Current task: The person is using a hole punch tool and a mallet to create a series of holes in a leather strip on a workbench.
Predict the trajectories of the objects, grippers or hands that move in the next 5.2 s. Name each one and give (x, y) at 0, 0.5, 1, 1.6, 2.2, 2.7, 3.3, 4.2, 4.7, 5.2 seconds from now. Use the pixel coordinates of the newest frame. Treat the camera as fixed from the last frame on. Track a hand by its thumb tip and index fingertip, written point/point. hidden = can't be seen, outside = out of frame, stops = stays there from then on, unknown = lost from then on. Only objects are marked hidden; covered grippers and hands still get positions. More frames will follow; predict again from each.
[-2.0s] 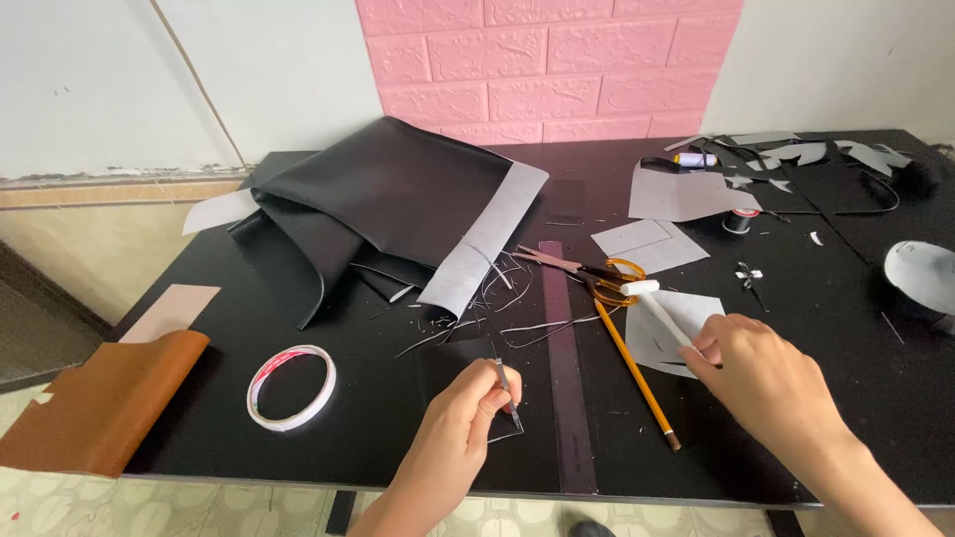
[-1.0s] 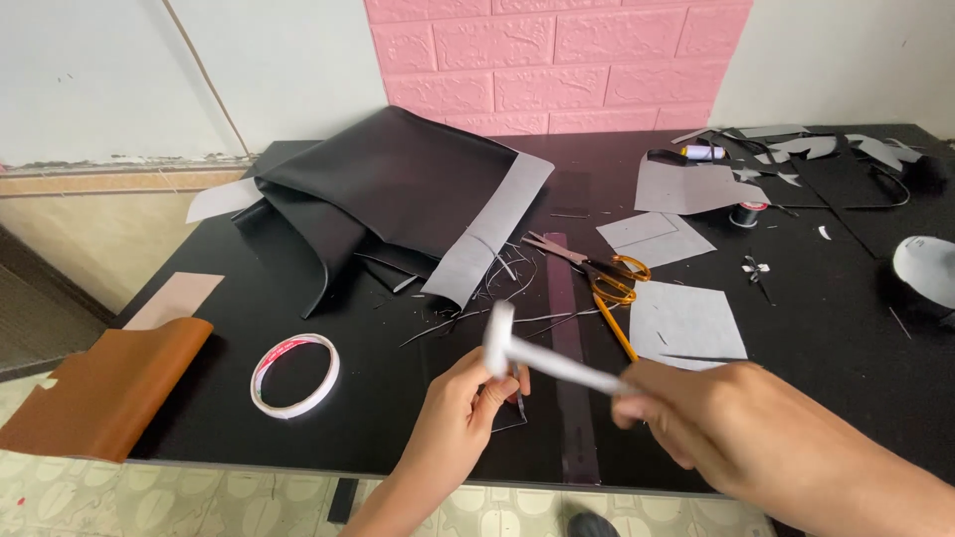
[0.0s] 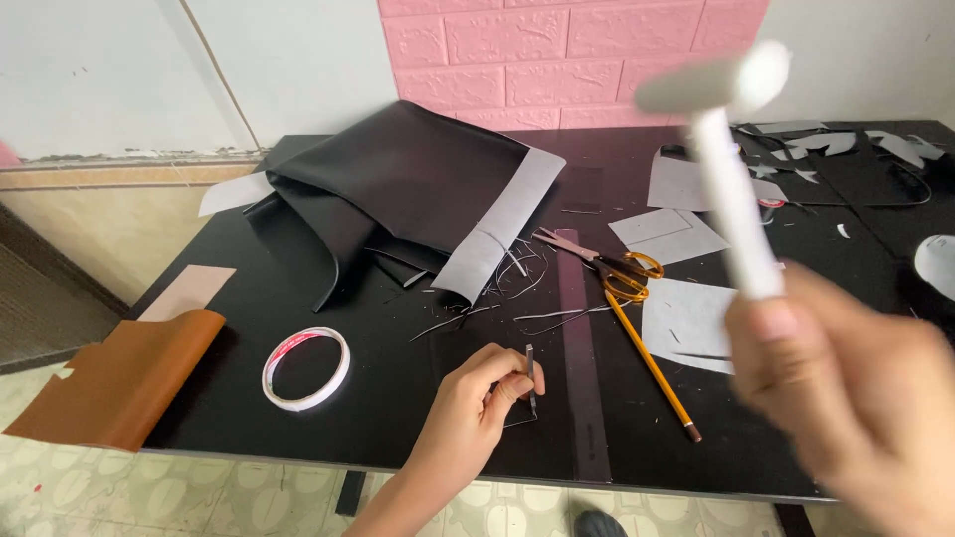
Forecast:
white mallet: (731, 201) (607, 322) (746, 298) (572, 371) (663, 289) (593, 361) (654, 280) (638, 297) (596, 364) (696, 252)
right hand: (770, 306)/(768, 404) (672, 331)/(755, 444) (667, 222)/(737, 275) (620, 438)/(652, 503) (762, 371)/(760, 408) (681, 430)/(695, 421) (729, 351)/(745, 415) (735, 372)/(745, 428) (709, 438)/(704, 432) (777, 340)/(773, 413)

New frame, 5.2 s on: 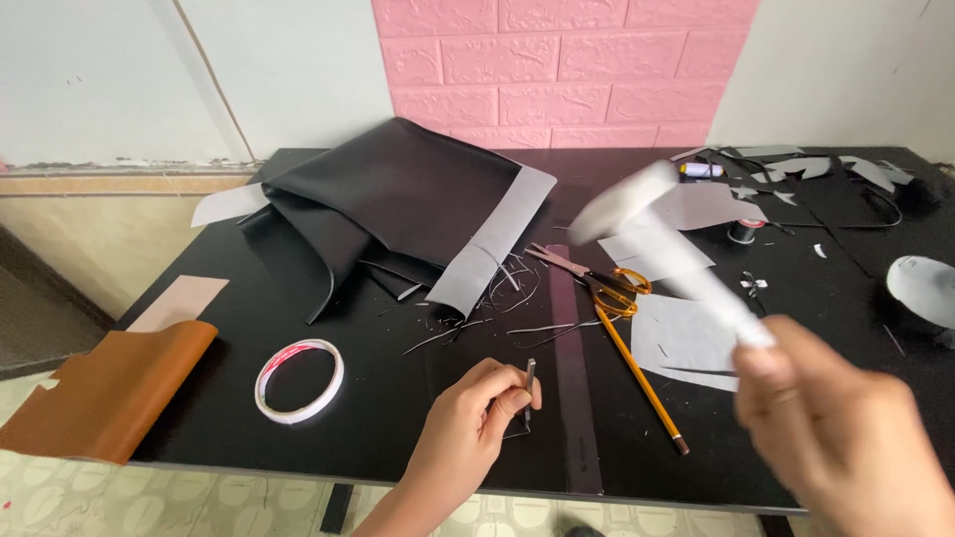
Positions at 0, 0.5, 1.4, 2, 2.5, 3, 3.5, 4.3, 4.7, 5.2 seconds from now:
white mallet: (682, 268) (595, 365) (583, 384) (700, 248) (661, 283) (620, 444) (596, 368) outside (474, 527) (475, 516)
metal hole punch: (528, 394) (531, 394) (529, 403) (527, 391) (527, 391) (527, 392) (528, 397) (509, 376) (489, 362) (506, 376)
left hand: (523, 390)/(536, 408) (525, 389)/(536, 407) (524, 390)/(533, 409) (521, 391)/(536, 405) (523, 389)/(536, 406) (523, 389)/(534, 410) (523, 391)/(533, 405) (504, 373)/(517, 394) (483, 358)/(502, 371) (502, 367)/(515, 389)
right hand: (759, 353)/(757, 423) (717, 441)/(706, 454) (709, 464)/(679, 435) (761, 359)/(783, 443) (735, 394)/(746, 432) (683, 474)/(749, 479) (687, 437)/(718, 433) (532, 511)/(574, 531) (530, 508)/(570, 523) (504, 522)/(560, 524)

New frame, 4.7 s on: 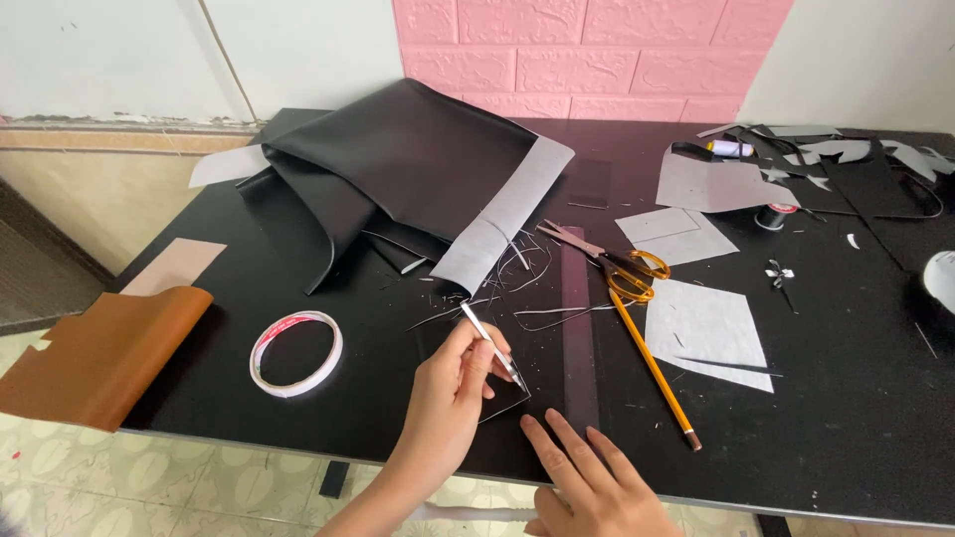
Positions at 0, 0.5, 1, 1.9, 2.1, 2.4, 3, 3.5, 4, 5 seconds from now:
white mallet: (470, 513) (472, 502) (472, 504) (479, 505) (480, 505) (479, 505) (480, 507) (481, 508) (527, 525) (598, 367)
metal hole punch: (494, 346) (512, 362) (495, 347) (512, 363) (510, 363) (509, 362) (510, 363) (517, 367) (516, 359) (520, 382)
left hand: (488, 342)/(507, 356) (508, 352)/(520, 376) (493, 344)/(511, 359) (502, 357)/(519, 376) (500, 360)/(521, 373) (502, 357)/(519, 371) (503, 358)/(520, 373) (505, 361)/(523, 378) (506, 358)/(522, 379) (512, 370)/(526, 378)
right hand: (530, 498)/(569, 515) (502, 510)/(560, 515) (514, 519)/(561, 528) (519, 502)/(560, 526) (527, 498)/(560, 525) (526, 504)/(561, 527) (525, 508)/(562, 525) (527, 505)/(561, 526) (588, 517)/(641, 521) (694, 405)/(720, 423)

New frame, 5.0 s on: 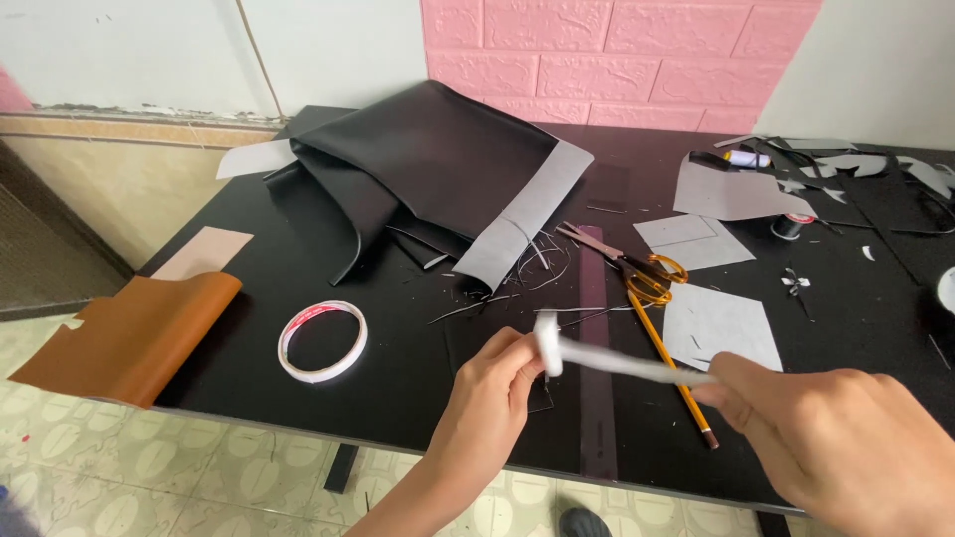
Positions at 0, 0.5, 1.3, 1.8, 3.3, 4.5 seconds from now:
white mallet: (619, 362) (717, 243) (627, 343) (633, 342) (671, 290) (699, 280)
right hand: (715, 401)/(739, 420) (807, 317)/(829, 419) (728, 407)/(749, 414) (727, 404)/(749, 420) (735, 372)/(752, 424) (787, 353)/(798, 456)

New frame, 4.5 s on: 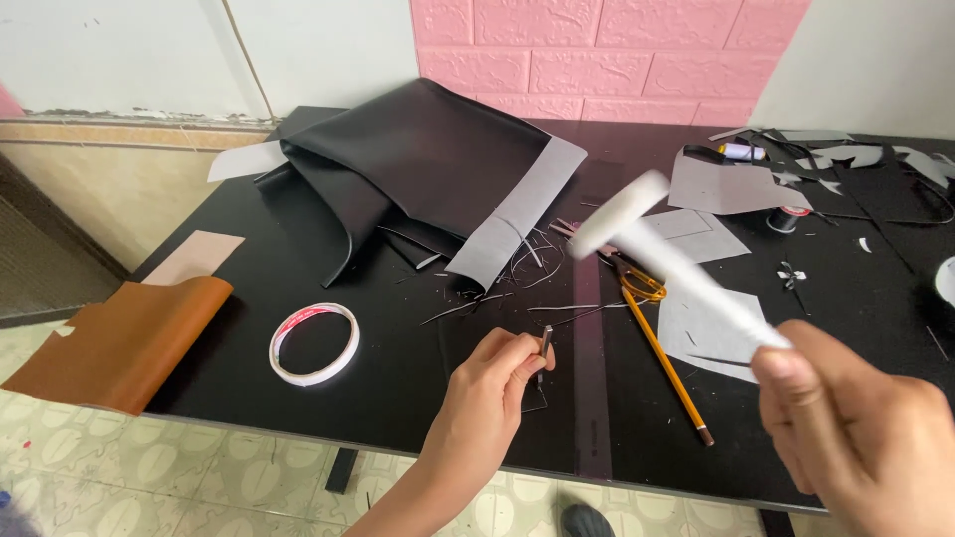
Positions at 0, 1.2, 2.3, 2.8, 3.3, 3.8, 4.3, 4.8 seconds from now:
white mallet: (689, 276) (632, 321) (643, 313) (607, 369) (629, 333) (648, 306) (655, 294) (678, 280)
right hand: (778, 348)/(791, 452) (728, 388)/(750, 437) (740, 384)/(767, 438) (702, 427)/(733, 447) (725, 391)/(754, 429) (736, 397)/(747, 403) (755, 385)/(767, 416) (771, 367)/(778, 432)

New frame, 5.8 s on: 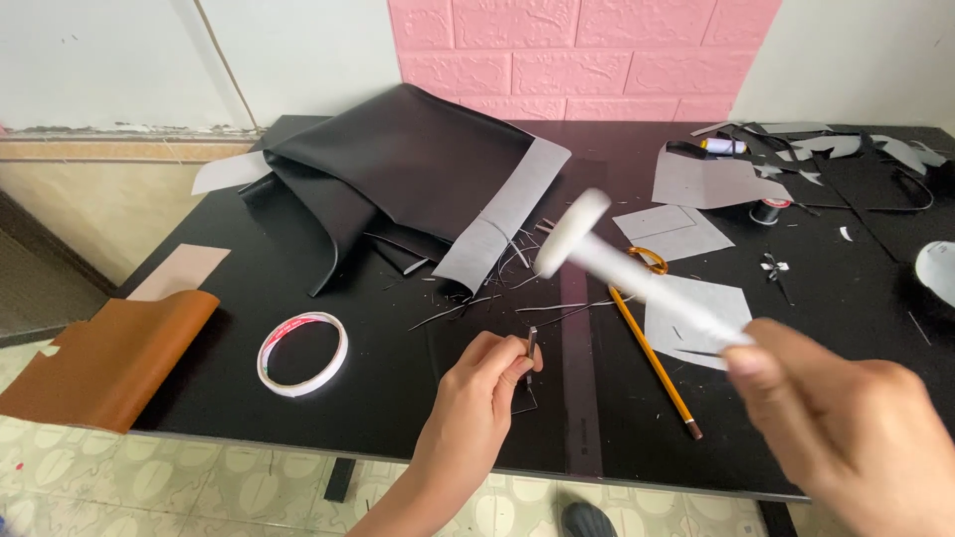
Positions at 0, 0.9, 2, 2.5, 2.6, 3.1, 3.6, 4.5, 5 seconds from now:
white mallet: (645, 286) (624, 307) (608, 329) (656, 278) (603, 368) (605, 338) (630, 304) (605, 325) (605, 329)
metal hole punch: (530, 358) (531, 357) (531, 361) (532, 358) (529, 381) (531, 360) stops
right hand: (744, 362)/(755, 412) (722, 384)/(726, 371) (717, 387)/(730, 387) (764, 346)/(782, 426) (695, 405)/(730, 412) (705, 392)/(734, 412) (725, 390)/(718, 355) (709, 384)/(745, 408) (711, 388)/(741, 416)

